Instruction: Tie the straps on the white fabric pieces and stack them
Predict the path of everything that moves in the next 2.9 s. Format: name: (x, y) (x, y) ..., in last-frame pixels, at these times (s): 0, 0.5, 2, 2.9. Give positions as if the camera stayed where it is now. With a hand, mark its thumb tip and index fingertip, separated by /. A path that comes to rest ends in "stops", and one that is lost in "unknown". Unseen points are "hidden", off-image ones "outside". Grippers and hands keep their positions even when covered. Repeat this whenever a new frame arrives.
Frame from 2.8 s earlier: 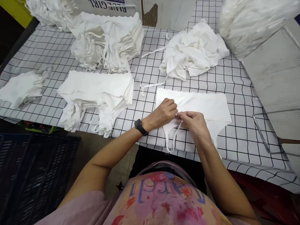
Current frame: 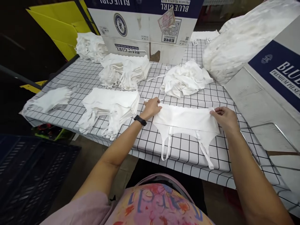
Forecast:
white strappy camisole top: (186, 121) (186, 121) (118, 167) (117, 103)
left hand: (160, 107)/(160, 104) (159, 107)/(160, 105) outside (88, 94)/(91, 89)
right hand: (211, 112)/(213, 112) (215, 112)/(215, 110) (188, 156)/(193, 139) (132, 95)/(134, 98)

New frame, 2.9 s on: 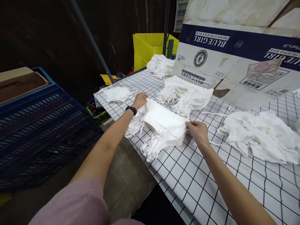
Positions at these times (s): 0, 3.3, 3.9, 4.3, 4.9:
left hand: (144, 101)/(148, 98) outside outside (296, 223)/(293, 218) (279, 152)/(273, 143)
right hand: (186, 122)/(187, 126) outside outside outside outside

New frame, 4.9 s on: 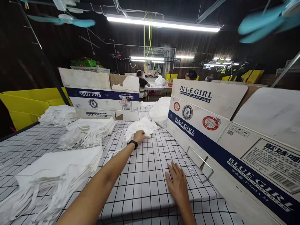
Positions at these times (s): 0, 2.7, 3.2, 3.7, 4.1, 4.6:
white strappy camisole top: (140, 130) (145, 188) (140, 182) (135, 183) (130, 184) (142, 186)
left hand: (147, 134)/(145, 132) (135, 165)/(131, 167) (126, 161)/(123, 164) (119, 162)/(117, 165) (112, 160)/(109, 163) (118, 178)/(119, 176)

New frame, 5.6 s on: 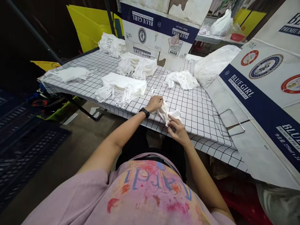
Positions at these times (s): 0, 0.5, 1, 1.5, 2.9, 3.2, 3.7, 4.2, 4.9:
white strappy camisole top: (167, 114) (171, 116) (168, 115) (171, 115) (186, 90) (185, 93) (172, 110) (172, 113) (171, 109)
left hand: (161, 101)/(163, 103) (166, 110)/(168, 109) (166, 103)/(168, 103) (161, 98)/(162, 99) (154, 79)/(157, 76) (153, 89)/(158, 84) (154, 111)/(154, 107) (164, 104)/(165, 104) (163, 93)/(161, 92)
right hand: (169, 127)/(168, 127) (175, 119)/(175, 119) (174, 111)/(177, 112) (197, 126)/(203, 123) (219, 85)/(215, 83) (210, 99)/(208, 96) (193, 112)/(192, 113) (190, 112)/(187, 111) (187, 114)/(187, 114)

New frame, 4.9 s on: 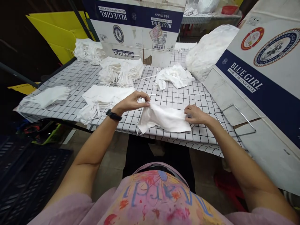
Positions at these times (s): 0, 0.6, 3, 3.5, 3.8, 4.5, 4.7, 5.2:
white strappy camisole top: (166, 119) (164, 107) (194, 157) (168, 117) (167, 108) stops
left hand: (151, 106)/(149, 104) (136, 94)/(136, 95) (97, 108)/(75, 86) (145, 102)/(148, 100) (146, 96)/(149, 95) (170, 121)/(176, 113) (171, 119)/(178, 112) (179, 133)/(188, 133)
right hand: (185, 119)/(185, 118) (195, 103)/(197, 105) unknown

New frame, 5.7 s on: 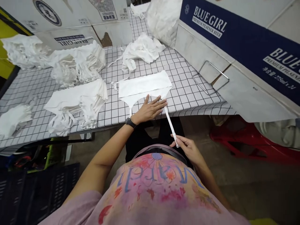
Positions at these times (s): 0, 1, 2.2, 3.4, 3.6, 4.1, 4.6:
left hand: (162, 111)/(169, 103) (151, 91)/(155, 88) (155, 85)/(155, 88) (156, 86)/(154, 93) (156, 87)/(154, 94) (155, 91)/(157, 92) (127, 102)/(131, 101)
right hand: (175, 138)/(170, 138) (169, 105)/(167, 102) (157, 85)/(157, 88) (155, 87)/(157, 91) (153, 87)/(158, 91) (160, 92)/(162, 94) (135, 128)/(136, 127)

